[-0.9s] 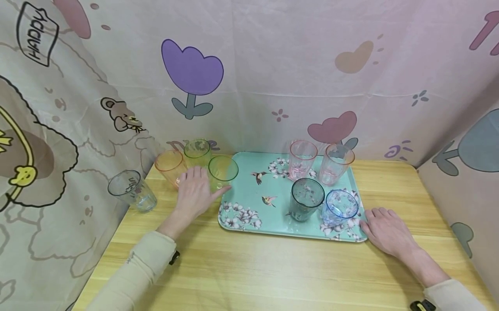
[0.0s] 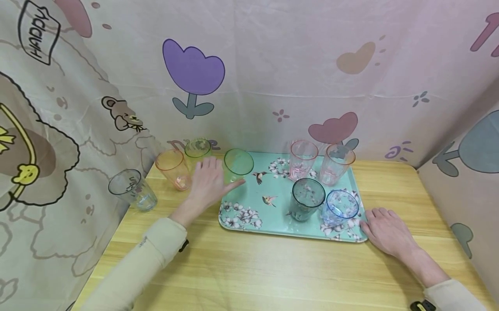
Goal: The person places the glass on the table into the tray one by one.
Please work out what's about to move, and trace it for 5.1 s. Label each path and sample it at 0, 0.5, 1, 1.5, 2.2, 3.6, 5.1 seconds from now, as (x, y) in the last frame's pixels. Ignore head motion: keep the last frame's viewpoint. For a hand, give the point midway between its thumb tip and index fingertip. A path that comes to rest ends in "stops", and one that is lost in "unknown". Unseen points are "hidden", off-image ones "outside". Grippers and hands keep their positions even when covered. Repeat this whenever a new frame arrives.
green transparent glass: (238, 170) (247, 168) (257, 166) (261, 163) (268, 160) (274, 158) (273, 158)
left hand: (226, 178) (237, 175) (248, 168) (253, 164) (261, 163) (266, 159) (257, 172)

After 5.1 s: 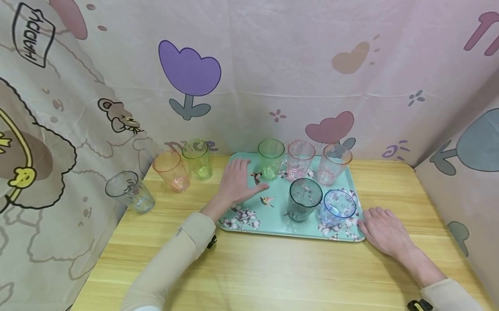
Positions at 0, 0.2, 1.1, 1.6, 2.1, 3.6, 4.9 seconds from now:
left hand: (254, 173) (251, 175) (210, 179) (169, 183) (129, 189) (120, 199) (126, 201)

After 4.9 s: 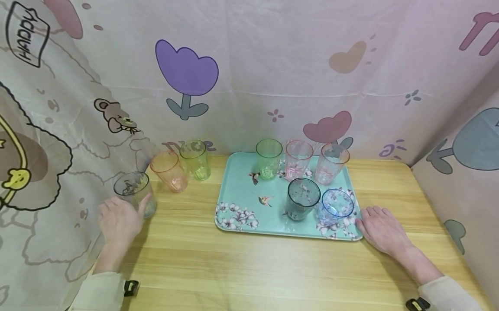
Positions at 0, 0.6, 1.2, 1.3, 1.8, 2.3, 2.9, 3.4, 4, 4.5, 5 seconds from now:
light blue transparent glass: (136, 194) (146, 195) (159, 197) (162, 198) (178, 197) (192, 190) (215, 188) (231, 190) (248, 193) (260, 196) (266, 195)
left hand: (123, 202) (134, 207) (148, 209) (150, 210) (165, 211) (180, 198) (208, 199) (224, 200) (241, 199) (253, 203) (259, 204)

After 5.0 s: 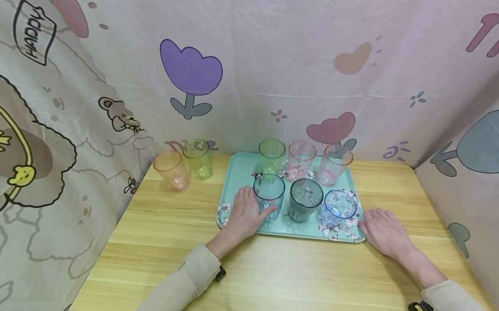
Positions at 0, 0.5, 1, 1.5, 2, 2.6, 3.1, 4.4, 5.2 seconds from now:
left hand: (261, 204) (264, 204) (264, 204) (261, 199) (251, 198) (225, 191) (187, 175) (157, 172) (163, 177)

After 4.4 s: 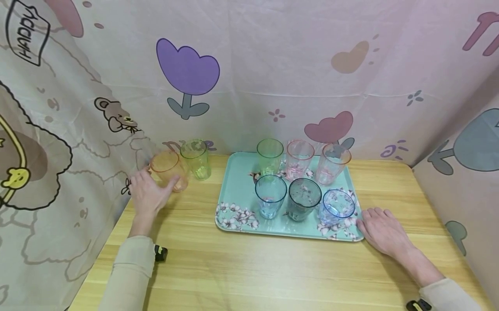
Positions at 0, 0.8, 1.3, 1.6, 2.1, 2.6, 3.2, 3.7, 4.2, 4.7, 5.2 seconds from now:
orange transparent glass: (170, 171) (170, 171) (170, 171) (169, 171) (168, 174) (169, 175) (170, 180) (179, 183) (194, 180) (211, 174) (222, 168)
left hand: (154, 173) (161, 177) (160, 178) (159, 179) (157, 180) (158, 185) (157, 190) (164, 193) (183, 189) (201, 181) (214, 171)

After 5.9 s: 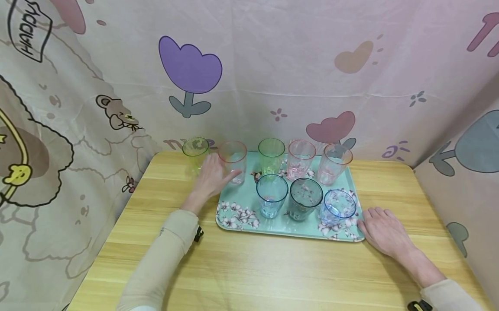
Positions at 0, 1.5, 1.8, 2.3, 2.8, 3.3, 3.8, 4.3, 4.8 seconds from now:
orange transparent glass: (233, 162) (243, 160) stops
left hand: (227, 163) (235, 166) (234, 166) (232, 165) (228, 172) (217, 177) (192, 171) (183, 166) (185, 162)

